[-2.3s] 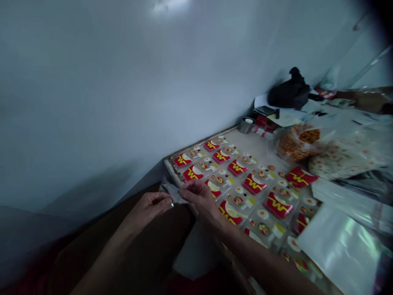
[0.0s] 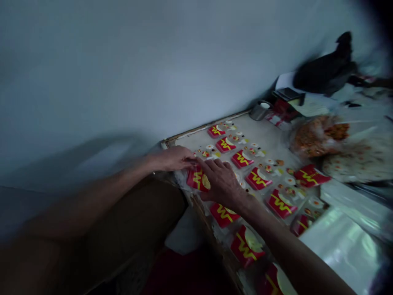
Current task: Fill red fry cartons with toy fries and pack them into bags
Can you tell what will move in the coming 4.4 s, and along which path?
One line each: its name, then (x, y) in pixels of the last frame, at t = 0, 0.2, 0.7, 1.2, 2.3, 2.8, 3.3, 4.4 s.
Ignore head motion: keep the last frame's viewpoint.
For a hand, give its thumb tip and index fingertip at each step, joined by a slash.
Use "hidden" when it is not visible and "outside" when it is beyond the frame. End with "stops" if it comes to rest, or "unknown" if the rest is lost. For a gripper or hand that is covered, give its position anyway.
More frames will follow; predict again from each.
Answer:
clear tray with red fry carton and toy food: (206, 180) (225, 179) (224, 177) (216, 171) (188, 137) (179, 142) stops
clear plastic bag: (174, 176) (199, 171) (206, 167) (210, 168) (187, 137) (177, 143) stops
clear plastic bag: hidden hidden hidden hidden hidden hidden (334, 221) (160, 166)
left hand: (194, 170)/(195, 169) (215, 171)/(219, 160) (219, 179)/(219, 173) (230, 175)/(226, 175) (195, 148)/(201, 128) (325, 209)/(303, 200) (341, 207)/(330, 205) (162, 172)/(163, 176)
right hand: (199, 194)/(198, 161) (214, 184)/(226, 161) (234, 211)/(248, 192) (231, 209)/(246, 194) (222, 138)/(222, 146) unknown

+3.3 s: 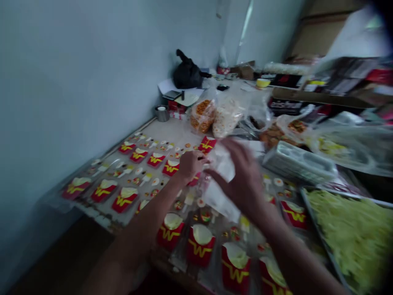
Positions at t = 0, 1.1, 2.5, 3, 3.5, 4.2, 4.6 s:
clear tray with red fry carton and toy food: (112, 184) (116, 185) (139, 196) (149, 192) (162, 186) (156, 186) (146, 193)
clear plastic bag: (212, 170) (63, 224) (70, 260) (87, 227) (138, 198) (135, 194) (137, 191)
left hand: (209, 160)/(208, 161) (50, 231)/(64, 232) (94, 213)/(90, 220) (117, 195)/(122, 192) (146, 192)/(146, 178) (147, 188)/(150, 176) (150, 182)/(151, 185)
right hand: (212, 169)/(214, 145) (120, 192)/(96, 186) (135, 211)/(118, 190) (145, 206)/(131, 180) (162, 208)/(170, 177) (165, 209)/(174, 186) (163, 208)/(169, 185)

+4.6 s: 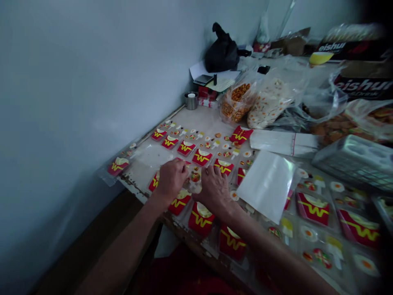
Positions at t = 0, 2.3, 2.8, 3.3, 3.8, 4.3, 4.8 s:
clear tray with red fry carton and toy food: (177, 177) (138, 169) stops
clear tray with red fry carton and toy food: (182, 198) (182, 198) (165, 174) (165, 173) (183, 141) (196, 141) (194, 156)
clear plastic bag: (169, 175) (137, 170) stops
clear plastic bag: hidden (257, 166) (112, 182) (111, 180) (120, 187) (138, 191) (144, 182)
right hand: (195, 193)/(201, 172) (262, 146)/(258, 136) (162, 180)/(152, 172) (165, 180)/(140, 170) (179, 156)/(170, 124) (191, 154)/(188, 123) (190, 166)/(185, 139)

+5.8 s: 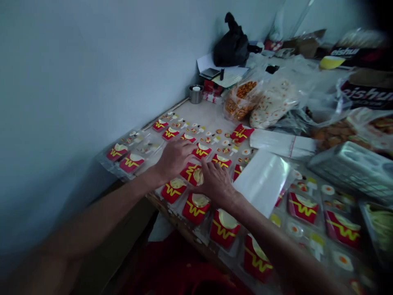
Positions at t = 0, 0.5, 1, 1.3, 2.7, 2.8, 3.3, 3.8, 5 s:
clear tray with red fry carton and toy food: (200, 176) (198, 176) (189, 170) (165, 166) (122, 146) stops
clear tray with red fry carton and toy food: (165, 122) (165, 122) (165, 122) (165, 122) (165, 122) (165, 122) (163, 123) (159, 112) (255, 131)
clear plastic bag: (174, 172) (178, 177) (184, 171) (166, 167) (120, 147) stops
clear plastic bag: hidden hidden hidden hidden (244, 170) (220, 164) (144, 157) (140, 163) (187, 152)
left hand: (190, 159)/(196, 152) (187, 173)/(188, 173) (186, 165)/(187, 165) (191, 176)/(194, 174) (230, 152)/(218, 153) (211, 152)/(206, 155) (138, 145)/(138, 146) (145, 142)/(143, 146) (210, 137)/(201, 134)
right hand: (191, 191)/(200, 160) (208, 200)/(216, 178) (214, 176)/(212, 174) (191, 171)/(193, 181) (197, 116)/(191, 116) (180, 112)/(174, 111) (168, 130)/(154, 122) (165, 121)/(150, 107) (244, 144)/(251, 111)

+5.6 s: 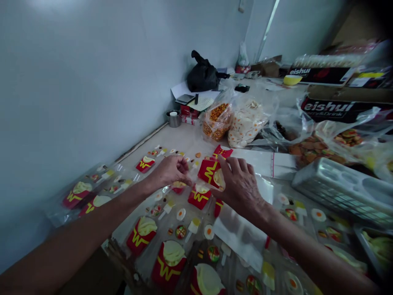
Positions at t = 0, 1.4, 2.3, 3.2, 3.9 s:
clear tray with red fry carton and toy food: (220, 176) (211, 194) (204, 199) (199, 184) (189, 180)
clear plastic bag: (169, 195) (159, 200) (163, 200) (177, 182) (181, 178)
left hand: (193, 184)/(186, 171) (184, 177)/(178, 176) (185, 181)/(181, 178) (187, 182)/(190, 169) (193, 175)/(194, 176)
right hand: (212, 185)/(217, 157) (199, 207)/(204, 175) (200, 214)/(194, 181) (207, 207)/(215, 184) (204, 187)/(212, 174)

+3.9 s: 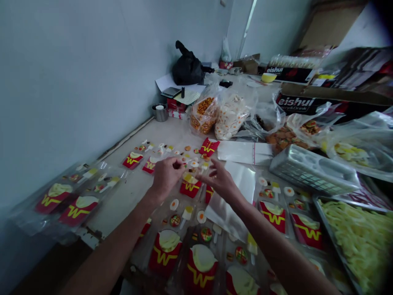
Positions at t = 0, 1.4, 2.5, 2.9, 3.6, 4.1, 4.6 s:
clear tray with red fry carton and toy food: (179, 170) (97, 198) (106, 207) (109, 210) stops
clear plastic bag: (172, 170) (98, 198) (105, 209) (108, 214) stops
clear plastic bag: hidden hidden hidden hidden (208, 189) (72, 210) (85, 201)
stack of clear plastic bags: (232, 198) (232, 198) (235, 198) (256, 207) (245, 205) stops
left hand: (183, 167)/(184, 167) (113, 194)/(124, 185) (237, 188)/(226, 168) (249, 192)/(238, 176) (214, 190)/(207, 185) (73, 197)/(80, 199) (75, 191)/(80, 197)
right hand: (195, 176)/(201, 164) (227, 167)/(226, 165) (260, 211)/(260, 198) (272, 203)/(273, 185) (231, 178)/(232, 159) (132, 164)/(124, 152) (143, 160)/(123, 151)

